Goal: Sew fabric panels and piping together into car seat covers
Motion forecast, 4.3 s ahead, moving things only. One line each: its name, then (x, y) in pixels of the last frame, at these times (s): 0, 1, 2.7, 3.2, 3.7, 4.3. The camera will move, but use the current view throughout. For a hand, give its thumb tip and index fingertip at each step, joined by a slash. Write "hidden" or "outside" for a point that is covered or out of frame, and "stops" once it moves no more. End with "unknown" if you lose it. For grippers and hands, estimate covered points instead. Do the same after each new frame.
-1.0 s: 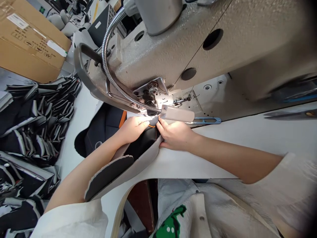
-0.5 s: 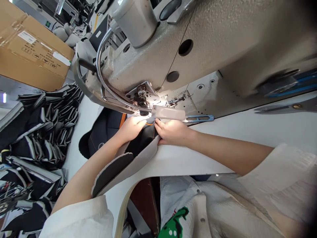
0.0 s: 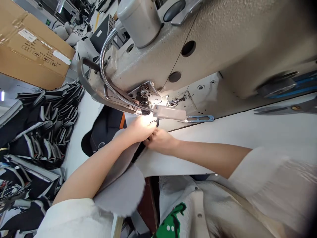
left hand: (152, 122)/(152, 129) (151, 126)/(156, 120) (151, 123)/(158, 118) (151, 124)/(157, 118) (151, 125)/(158, 118) (150, 124)/(156, 121)
right hand: (150, 138)/(149, 139) (164, 132)/(160, 130) unknown

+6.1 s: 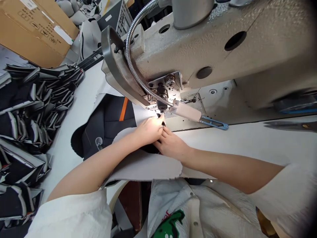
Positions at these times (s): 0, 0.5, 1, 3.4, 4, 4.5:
left hand: (158, 126)/(163, 118) (154, 119)/(154, 124) (154, 122)/(155, 122) (149, 123)/(152, 120) (158, 127)/(161, 122) (165, 174)/(170, 155)
right hand: (156, 145)/(151, 138) (162, 141)/(157, 136) (162, 141)/(158, 136) (166, 147)/(160, 146) (168, 139)/(160, 135) (164, 138)/(162, 138)

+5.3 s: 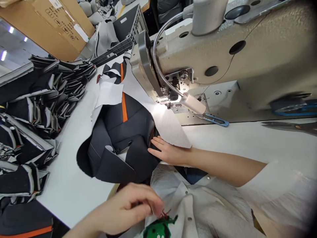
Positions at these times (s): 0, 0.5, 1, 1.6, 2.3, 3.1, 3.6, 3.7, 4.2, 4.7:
black and grey car seat cover with orange stripe: (126, 129) (126, 126) (126, 125) (127, 126) (128, 125) (126, 118) (127, 116) (127, 116) (125, 112) (121, 104)
left hand: (156, 210)/(170, 205) (170, 137)/(180, 131) (176, 143)/(184, 131) (181, 136)/(186, 131) (160, 138)/(167, 135) (156, 119)/(168, 116) (165, 126)/(167, 127) (165, 126)/(167, 127) (165, 119)/(166, 120) (165, 106)/(168, 105)
right hand: (161, 153)/(152, 149) (158, 164)/(151, 149) (158, 161)/(145, 155) (157, 160)/(146, 155) (158, 156)/(150, 149) (158, 152)/(152, 143) (158, 151)/(155, 146) (159, 151)/(155, 146) (159, 151)/(153, 142) (158, 151)/(153, 142)

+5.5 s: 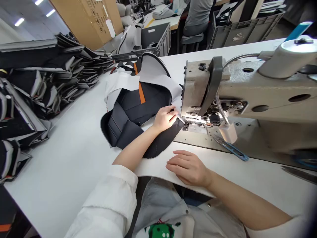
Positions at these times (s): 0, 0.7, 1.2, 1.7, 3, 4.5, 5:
black and grey car seat cover with orange stripe: (139, 109) (133, 111) (128, 124) (121, 139) (138, 143) (147, 137) (152, 140)
left hand: (176, 115)/(177, 113) (164, 116)/(160, 107) unknown
right hand: (176, 168)/(167, 168) (187, 152)/(177, 153) (183, 159)/(173, 161) (175, 150)/(172, 135) (182, 141)/(177, 136) (209, 220)/(208, 218) unknown

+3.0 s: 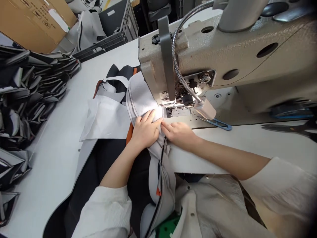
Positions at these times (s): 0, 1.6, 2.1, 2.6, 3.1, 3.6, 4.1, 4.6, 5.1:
black and grey car seat cover with orange stripe: (124, 145) (131, 136) (138, 137) (135, 136) (143, 161) (143, 161) (142, 166) (140, 148) (139, 144)
white fabric strip with blue lines: hidden hidden hidden hidden hidden (249, 193) (198, 156) (201, 155) (197, 156)
left hand: (156, 127)/(162, 119) (163, 124)/(169, 118) (162, 124)/(167, 119) (162, 124)/(167, 118) outside/(300, 221) (202, 138)/(200, 137) (184, 138)/(185, 125) (177, 133)/(166, 132) (168, 130)/(159, 131)
right hand: (168, 129)/(163, 126) (207, 195)/(207, 192) unknown

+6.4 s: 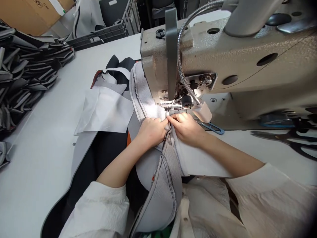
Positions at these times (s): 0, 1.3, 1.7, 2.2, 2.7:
black and grey car seat cover with orange stripe: (126, 145) (124, 145) (126, 140) (123, 130) (126, 143)
left hand: (162, 127)/(165, 121) (164, 128)/(166, 124) (164, 124)/(166, 122) (158, 115)/(167, 119) (171, 128)/(168, 128)
right hand: (175, 124)/(167, 117) (172, 122)/(167, 113) (171, 119)/(166, 114) (173, 126)/(182, 130) (179, 122)/(172, 121)

